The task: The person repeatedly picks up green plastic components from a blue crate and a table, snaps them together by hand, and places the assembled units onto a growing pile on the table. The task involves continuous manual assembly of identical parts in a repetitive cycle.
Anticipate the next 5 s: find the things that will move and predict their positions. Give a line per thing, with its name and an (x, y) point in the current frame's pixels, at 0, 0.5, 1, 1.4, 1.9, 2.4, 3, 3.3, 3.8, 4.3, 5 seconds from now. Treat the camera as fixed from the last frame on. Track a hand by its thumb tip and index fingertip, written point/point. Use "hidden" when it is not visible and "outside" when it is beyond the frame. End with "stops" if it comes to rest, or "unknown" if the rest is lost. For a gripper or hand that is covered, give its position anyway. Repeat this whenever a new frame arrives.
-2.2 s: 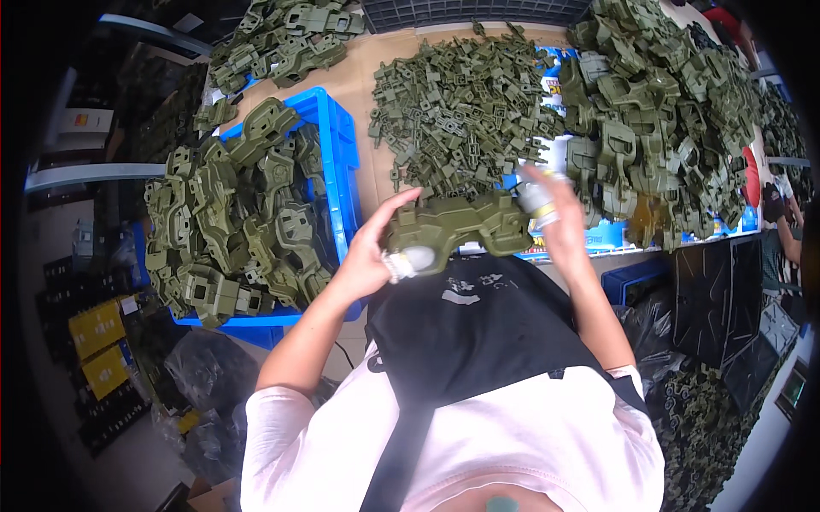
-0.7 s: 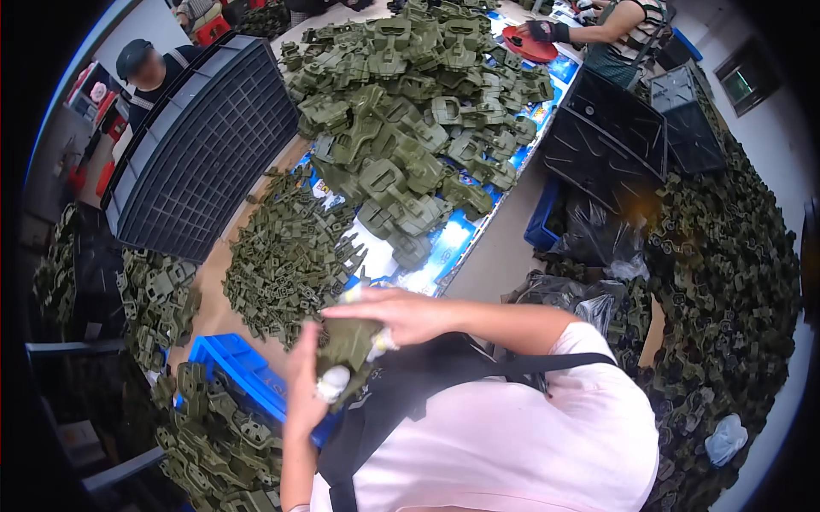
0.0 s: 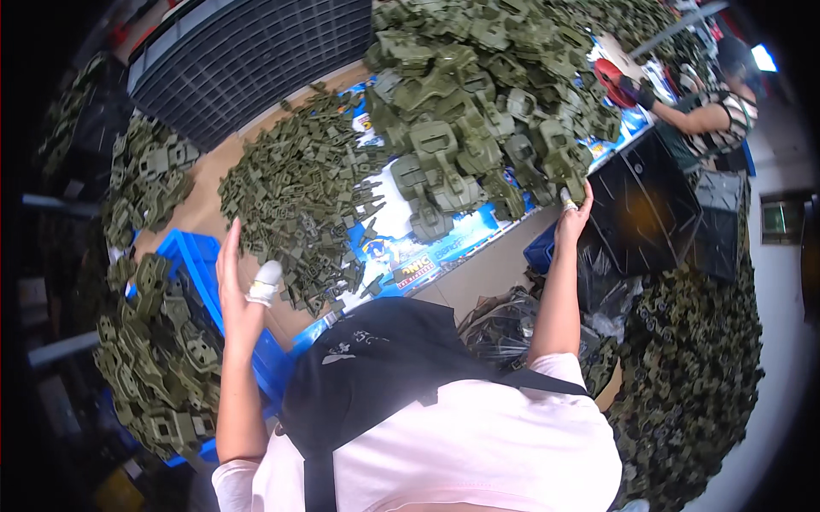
green plastic half shell: hidden hidden (143, 424) (165, 441) (229, 377) (263, 285) (231, 303) (277, 313) (287, 318) (293, 317) (295, 306)
green plastic half shell: hidden hidden hidden (161, 438) (240, 371) (283, 275) (322, 209) stops
small green plastic insert: hidden hidden hidden hidden hidden hidden hidden (399, 273) (320, 278) (317, 279) hidden
left hand: (275, 270)/(234, 224) (146, 344)/(118, 329) (151, 402)/(125, 422) (177, 436)/(154, 465) (164, 372)/(153, 331) (299, 318)/(233, 287) (209, 326)/(229, 286) (255, 293)/(274, 278) (302, 316)/(297, 270) (310, 322)/(300, 279) (276, 276)/(302, 277)
right hand: (560, 192)/(581, 178) (561, 177)/(576, 156) (505, 160)/(508, 134) (355, 245)/(326, 230) (286, 343)/(259, 342) (304, 305)/(297, 279) (390, 271)/(384, 251) (400, 280)/(389, 268) (344, 286)/(324, 274) (347, 280)/(316, 276) (388, 291)/(369, 277)

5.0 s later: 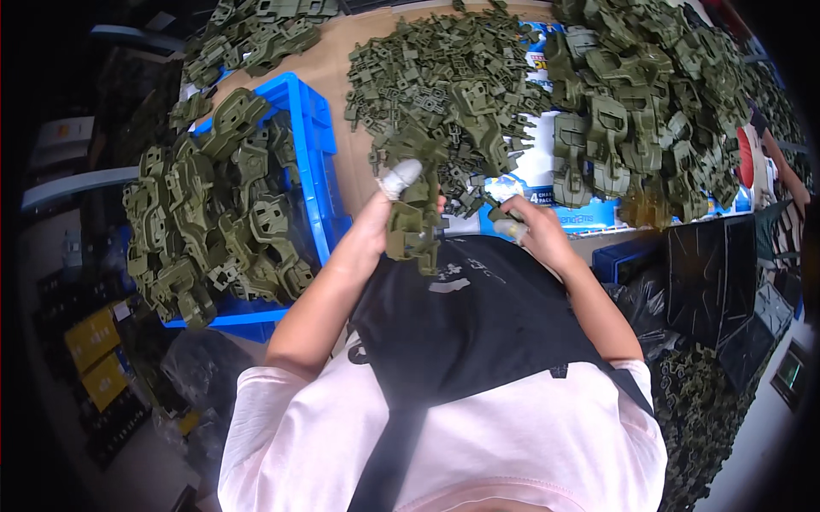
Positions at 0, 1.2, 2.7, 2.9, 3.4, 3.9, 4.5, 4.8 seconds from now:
green plastic half shell: (414, 205) (379, 176) (451, 254) (456, 236) (456, 248) (454, 248) (470, 188) (498, 220)
green plastic half shell: (480, 122) (477, 117) (459, 245) (457, 221) (457, 231) (455, 239) (479, 181) (511, 217)
left hand: (410, 163)/(432, 177) (374, 156)/(385, 148) (442, 263)/(479, 202) (423, 262)/(424, 162) (419, 274)/(410, 192) (439, 272)/(438, 208) (470, 212)/(440, 126) (454, 260)/(448, 153)
right hand: (509, 233)/(499, 210) (491, 176)/(501, 129) (491, 260)/(474, 223) (510, 255)/(501, 212) (543, 186)/(560, 155) (461, 267)/(433, 198) (498, 202)/(515, 117) (529, 250)/(533, 180)

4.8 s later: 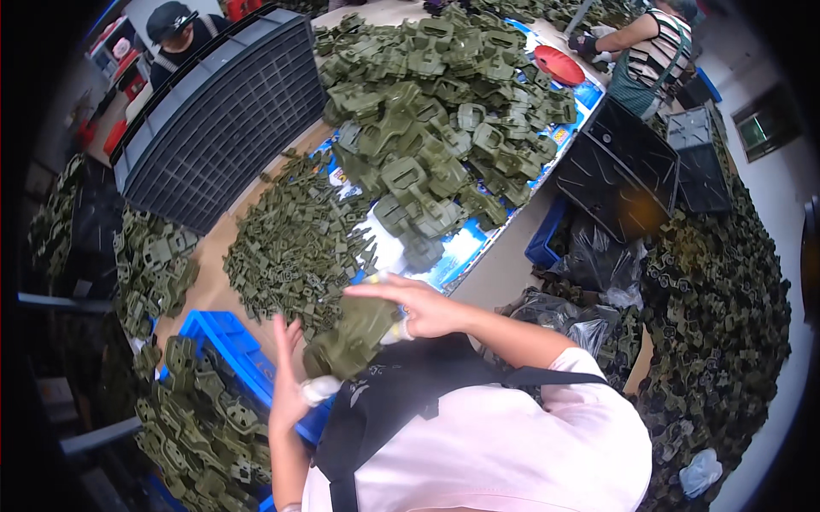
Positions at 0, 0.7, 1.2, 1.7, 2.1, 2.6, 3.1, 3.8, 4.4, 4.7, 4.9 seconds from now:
green plastic half shell: (352, 335) (425, 156) hidden hidden hidden hidden hidden hidden hidden hidden hidden
green plastic half shell: (352, 330) (425, 156) hidden hidden hidden hidden hidden hidden hidden hidden hidden
green plastic half shell: hidden hidden hidden (191, 428) (175, 402) (246, 374) (289, 361) (311, 365) (325, 369) (324, 366) (294, 347)
green plastic half shell: hidden hidden hidden (189, 425) (178, 397) (304, 254) (269, 280) stops
small green plastic insert: hidden hidden hidden hidden hidden hidden (330, 267) (368, 360) (340, 335) (337, 333) hidden
left hand: (346, 379)/(296, 318) (326, 311)/(243, 269) (167, 489)/(146, 497) (221, 450)/(185, 447) (212, 418)/(177, 415) (262, 391)/(246, 369) (268, 356)/(274, 334) (304, 354)/(301, 329) (338, 367)/(326, 333) (339, 366)/(327, 334) (295, 342)/(288, 323)
right hand: (394, 335)/(350, 295) (479, 198)/(489, 161) (490, 145)/(494, 112) (495, 142)/(477, 115) (382, 267)/(364, 218) (333, 296)/(317, 253) (328, 273)/(325, 261) (380, 356)/(366, 350) (367, 330)/(340, 329) (356, 329)/(335, 329) (329, 278)/(316, 272)

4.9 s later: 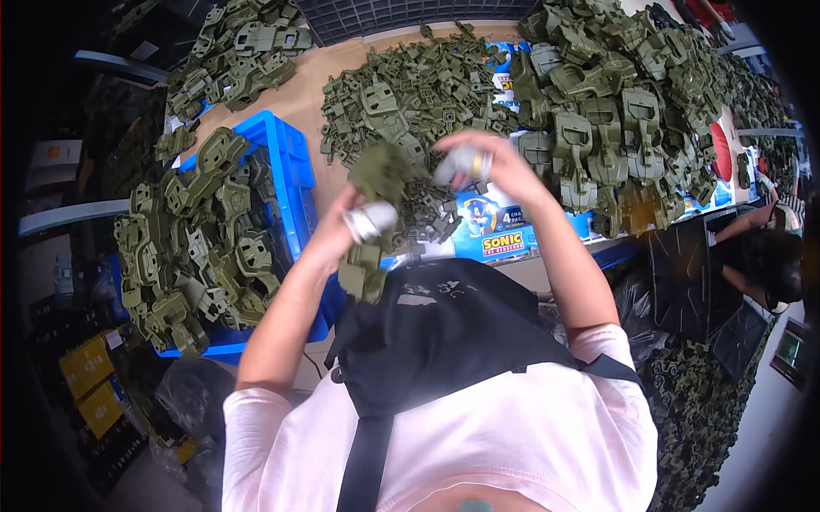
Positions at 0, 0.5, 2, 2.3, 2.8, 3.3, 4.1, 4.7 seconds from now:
green plastic half shell: (372, 211) (384, 236) (346, 192) (384, 165) (406, 181) (435, 198) hidden hidden
green plastic half shell: (388, 122) (388, 122) (403, 131) (405, 153) (428, 181) (459, 202) hidden hidden
left hand: (380, 207)/(380, 181) (365, 206)/(398, 212) (334, 183)/(343, 167) (360, 172)/(379, 159) (403, 176)/(392, 152) (426, 181)/(416, 157) (447, 268)/(466, 234) (450, 274)/(467, 247)
right hand: (457, 168)/(447, 152) (491, 146)/(485, 128) (403, 179)/(416, 125) (420, 209)/(432, 164) (430, 241)/(450, 190) (450, 254)/(477, 204) (470, 267)/(457, 235) (464, 271)/(456, 243)

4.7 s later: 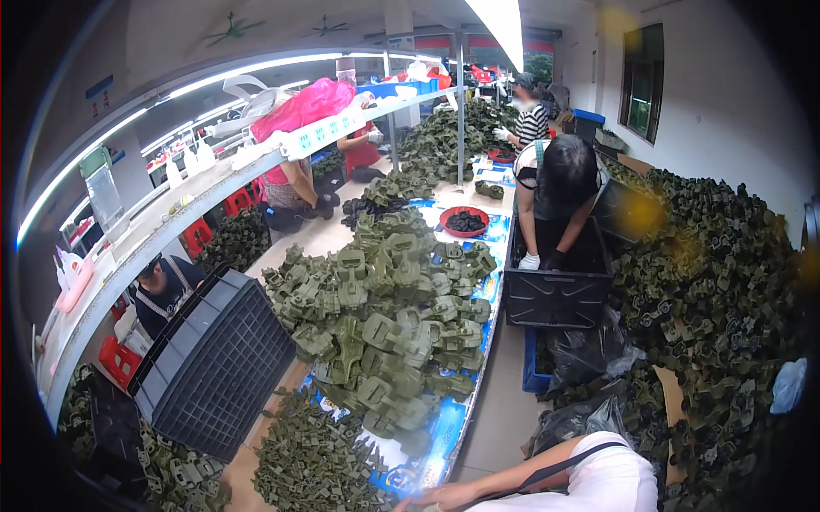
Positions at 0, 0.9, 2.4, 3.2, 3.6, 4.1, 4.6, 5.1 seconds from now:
green plastic half shell: hidden outside outside (387, 499) (373, 489) (377, 488) (383, 458) (358, 413)
green plastic half shell: hidden outside outside (386, 496) (369, 483) (375, 485) (381, 454) (358, 413)
left hand: outside/(405, 503) outside/(369, 510) outside/(386, 510) outside/(330, 488) (360, 511)/(335, 487) (367, 509)/(329, 477) (359, 475)/(305, 449) (409, 461)/(352, 438)
right hand: (429, 510)/(407, 505) (445, 499)/(423, 481) outside/(372, 511) (411, 499)/(378, 470) (404, 473)/(381, 454) (412, 477)/(391, 457) (427, 453)/(413, 430) (403, 439)/(393, 419)

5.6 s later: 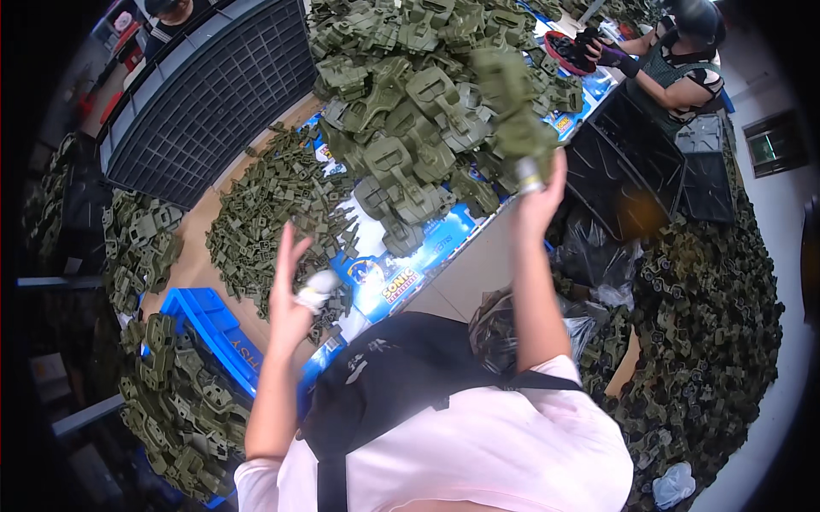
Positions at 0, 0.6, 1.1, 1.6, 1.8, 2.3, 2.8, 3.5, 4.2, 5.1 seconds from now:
green plastic half shell: hidden (148, 358) (146, 355) (251, 314) (243, 342) (231, 354) (265, 345) (278, 356) (255, 348) (292, 360)
green plastic half shell: hidden (145, 356) (146, 349) (260, 304) (250, 330) (238, 318) stops
small green plastic insert: hidden hidden hidden hidden hidden (285, 203) (290, 296) (304, 316) hidden hidden
left hand: (330, 281)/(285, 228) (161, 456)/(146, 461) (161, 353)/(144, 325) (265, 361)/(213, 332) (295, 352)/(229, 339) (225, 352)/(256, 327) (281, 335)/(276, 301) (311, 361)/(290, 318) (249, 329)/(269, 319) (286, 335)/(302, 330)
right hand: (516, 162)/(542, 144) (536, 126)/(555, 104) (324, 239)/(298, 207) (283, 335)/(276, 288) (300, 346)/(263, 300) (293, 213)/(284, 206) (313, 306)/(302, 294) (325, 310)/(304, 309) (284, 214)/(277, 203) (349, 364)/(323, 370)

